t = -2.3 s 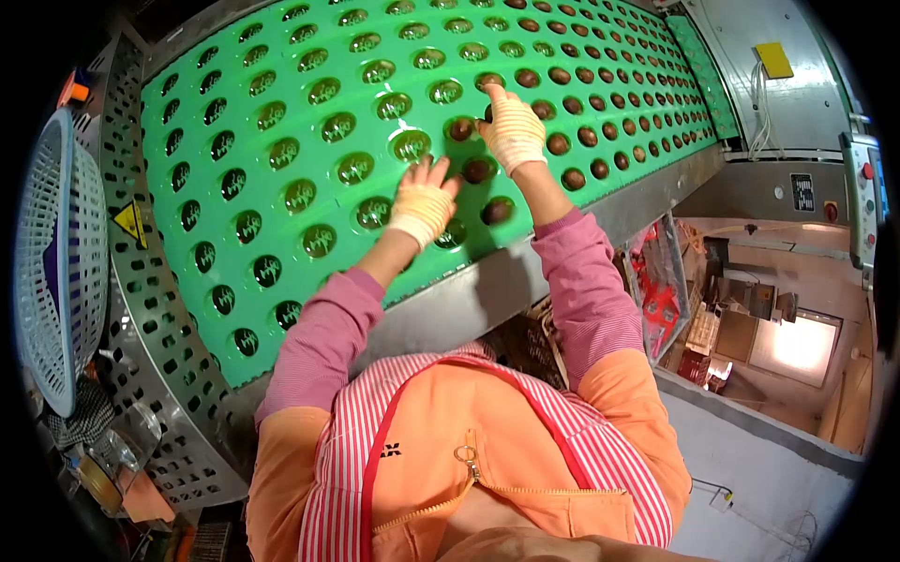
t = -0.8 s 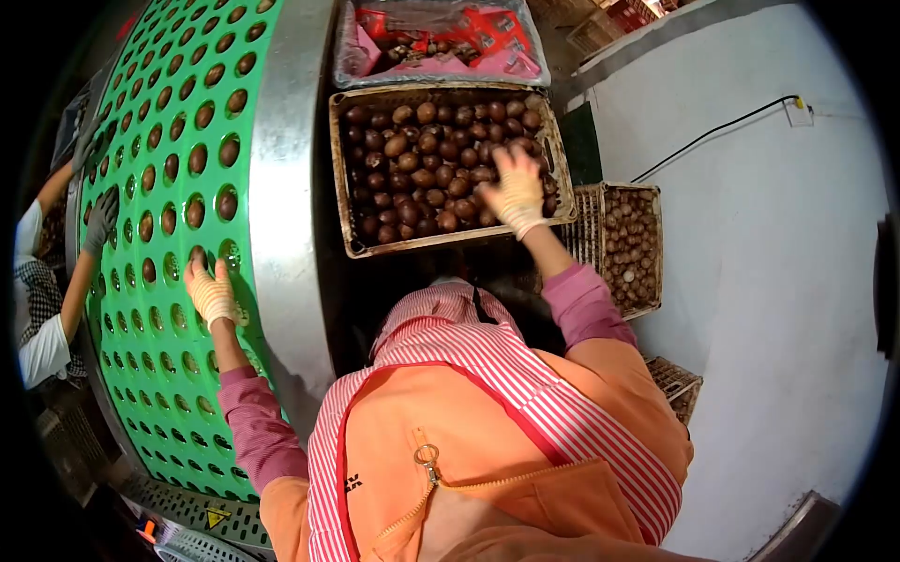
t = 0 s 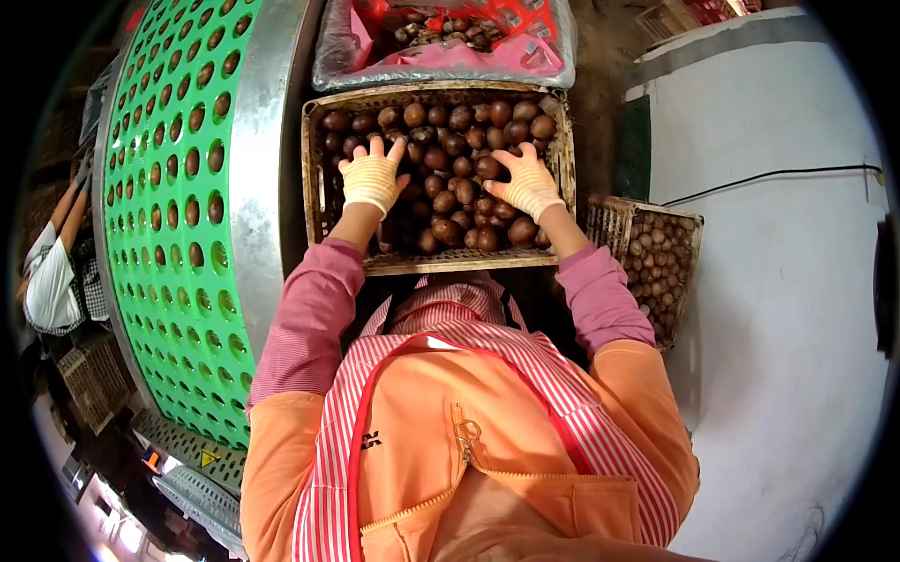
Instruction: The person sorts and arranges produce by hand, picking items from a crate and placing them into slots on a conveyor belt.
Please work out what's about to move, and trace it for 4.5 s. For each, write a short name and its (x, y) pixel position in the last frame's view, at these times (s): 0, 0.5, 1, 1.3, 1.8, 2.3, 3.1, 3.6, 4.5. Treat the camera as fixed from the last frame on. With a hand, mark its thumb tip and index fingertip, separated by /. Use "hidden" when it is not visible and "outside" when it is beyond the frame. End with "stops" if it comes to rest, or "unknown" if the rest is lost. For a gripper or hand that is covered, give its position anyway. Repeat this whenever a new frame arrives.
handful of brown passion fruits: hidden (387, 184) (260, 261) (203, 356) (183, 321) hidden hidden hidden hidden
handful of brown passion fruits: hidden (496, 182) (443, 174) (190, 295) (169, 266) hidden hidden hidden hidden
left hand: (401, 180)/(400, 142) (391, 209)/(393, 178) (273, 272)/(255, 240) (201, 352)/(197, 344) (186, 319)/(176, 316) (169, 296)/(159, 290) (181, 252)/(172, 237) (363, 248)/(351, 207) (421, 239)/(413, 205)
right hand: (490, 187)/(496, 154) (483, 188)/(488, 169) (430, 143)/(422, 137) (191, 307)/(187, 298) (175, 282)/(166, 266) (208, 275)/(190, 276) (349, 258)/(345, 249) (450, 202)/(467, 164) (454, 216)/(438, 190)

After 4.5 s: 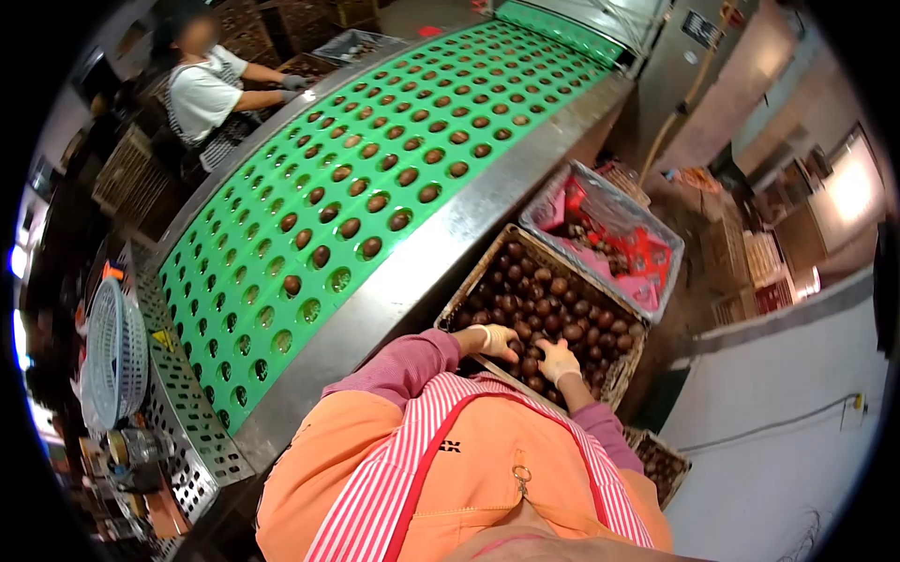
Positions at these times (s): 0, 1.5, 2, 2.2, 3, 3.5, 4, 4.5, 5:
handful of brown passion fruits: (513, 347) (268, 300) (248, 297) (238, 298) hidden hidden hidden hidden hidden
handful of brown passion fruits: (547, 346) (563, 344) (280, 254) (269, 256) hidden hidden hidden hidden hidden
left hand: (511, 364)/(517, 342) (266, 296)/(273, 287) (253, 298)/(243, 290) (245, 290)/(240, 287) (229, 283)/(228, 277) (258, 284)/(257, 277) (323, 275)/(317, 253) (397, 279)/(392, 245) (477, 347)/(493, 333)
right hand: (538, 365)/(538, 343) (579, 316)/(563, 320) (271, 260)/(278, 248) (269, 270)/(269, 249) (311, 252)/(321, 248) (303, 312)/(290, 304) (481, 328)/(487, 318) (557, 389)/(584, 369) (511, 361)/(520, 342)

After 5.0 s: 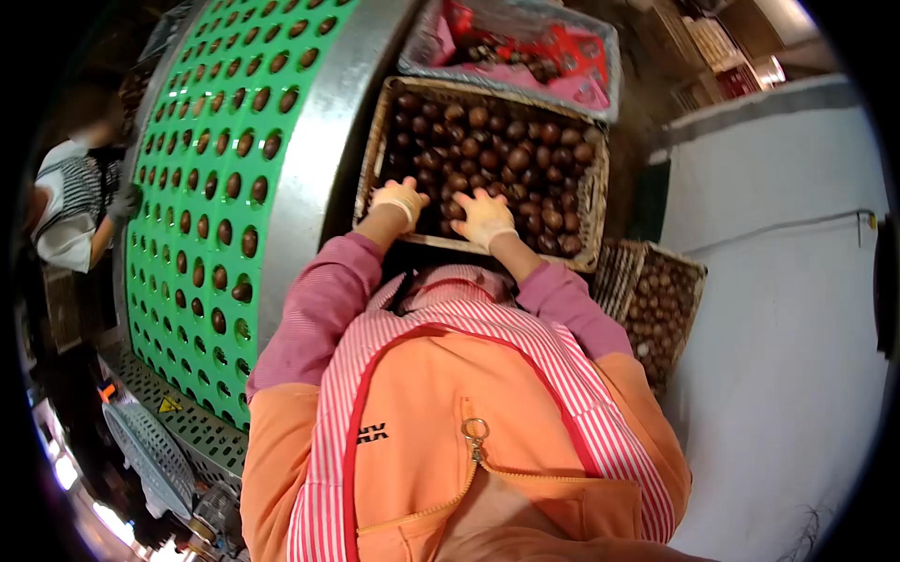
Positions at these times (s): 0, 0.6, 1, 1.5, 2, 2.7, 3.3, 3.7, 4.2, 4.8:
handful of brown passion fruits: hidden hidden hidden hidden hidden (212, 324) (198, 387) (183, 365) hidden hidden
handful of brown passion fruits: hidden hidden hidden (481, 178) (488, 177) (243, 278) (187, 347) (178, 343) hidden hidden
left hand: (411, 230)/(423, 204) (409, 225)/(416, 205) (423, 224)/(418, 197) (407, 221)/(406, 213) (415, 207)/(412, 206) (207, 324)/(208, 304) (195, 381)/(194, 385) (173, 363)/(174, 360) (202, 340)/(196, 336) (178, 267)/(162, 271)
right hand: (457, 226)/(458, 200) (457, 224)/(461, 198) (483, 174)/(494, 151) (467, 193)/(477, 174) (471, 189)/(489, 168) (224, 278)/(240, 273) (197, 357)/(186, 343) (181, 347)/(178, 346) (197, 317)/(191, 315) (366, 128)/(361, 118)

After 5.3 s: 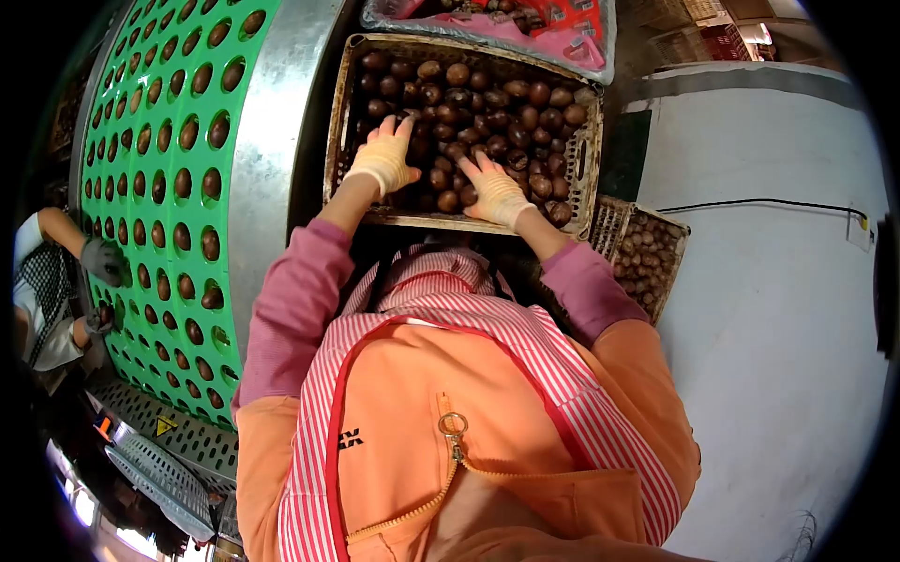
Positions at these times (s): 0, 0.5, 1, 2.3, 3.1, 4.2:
double handful of brown passion fruits: hidden (439, 171) (451, 178) (230, 254) (192, 415) hidden
left hand: (414, 175)/(407, 117) (427, 199)/(417, 132) (443, 216)/(426, 146) (239, 278)/(200, 247) (211, 414)/(208, 428) (237, 394)/(219, 397)
right hand: (472, 209)/(461, 157) (442, 167)/(460, 137) (448, 155)/(443, 144) (209, 231)/(220, 232) (173, 418)/(175, 406) (174, 344)/(172, 330)

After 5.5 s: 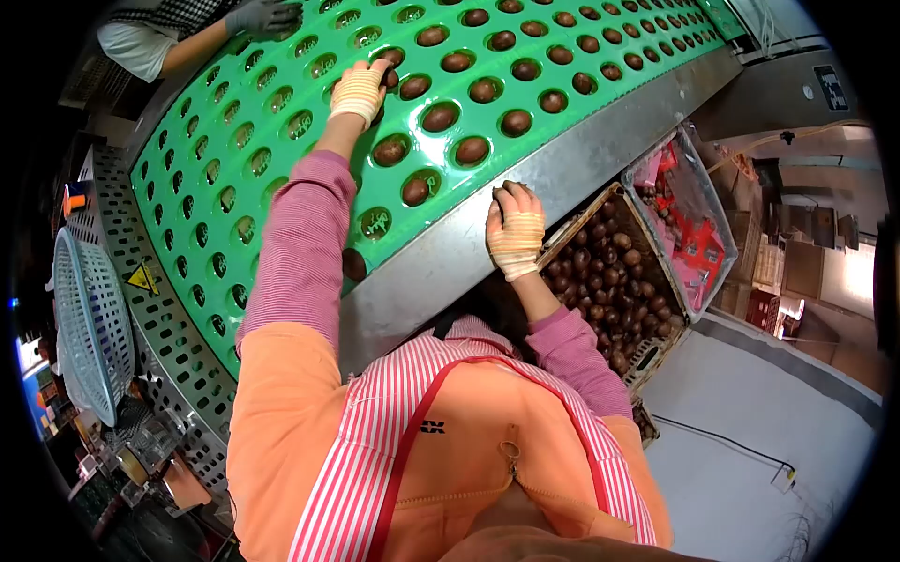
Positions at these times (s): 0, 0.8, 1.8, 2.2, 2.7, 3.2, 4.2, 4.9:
double handful of brown passion fruits: hidden hidden hidden hidden hidden (630, 261) (625, 264) (620, 277)
left hand: (377, 91)/(385, 65) (353, 220)/(369, 187) (392, 261)/(401, 232) (516, 229)/(518, 188) (519, 224)/(515, 184) (588, 254)/(606, 219) (597, 276)/(630, 234) (609, 315)/(630, 258)
right hand: (494, 204)/(497, 190) (492, 205)/(493, 193) (496, 207)/(500, 194) (574, 119)/(588, 102) (580, 79)/(583, 81) (655, 294)/(671, 285) (651, 250)/(636, 249) (639, 268)/(614, 255)

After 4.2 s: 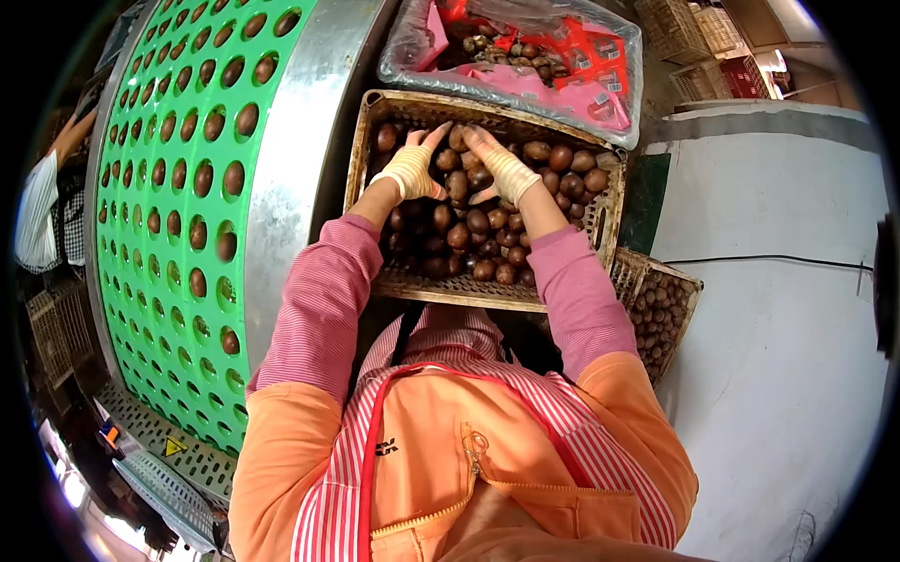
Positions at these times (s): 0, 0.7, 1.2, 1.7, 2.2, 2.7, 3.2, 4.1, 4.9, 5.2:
double handful of brown passion fruits: (458, 163) (412, 210) (194, 370) hidden hidden hidden hidden hidden hidden hidden
left hand: (439, 200)/(446, 123) (427, 264)/(413, 176) (213, 375)/(182, 360) (185, 382)/(176, 369) (145, 312)/(141, 306) (160, 363)/(160, 365) (183, 314)/(179, 308) (173, 349)/(161, 340) (241, 381)/(225, 370) (241, 367)/(232, 359)
right hand: (463, 128)/(474, 129) (428, 179)/(412, 178) (181, 368)/(187, 349) (157, 323)/(151, 295) (159, 290)/(149, 277) (192, 356)/(183, 346) (214, 331)/(215, 319) (444, 271)/(453, 254) (433, 258)/(440, 242) (431, 262)/(431, 246)

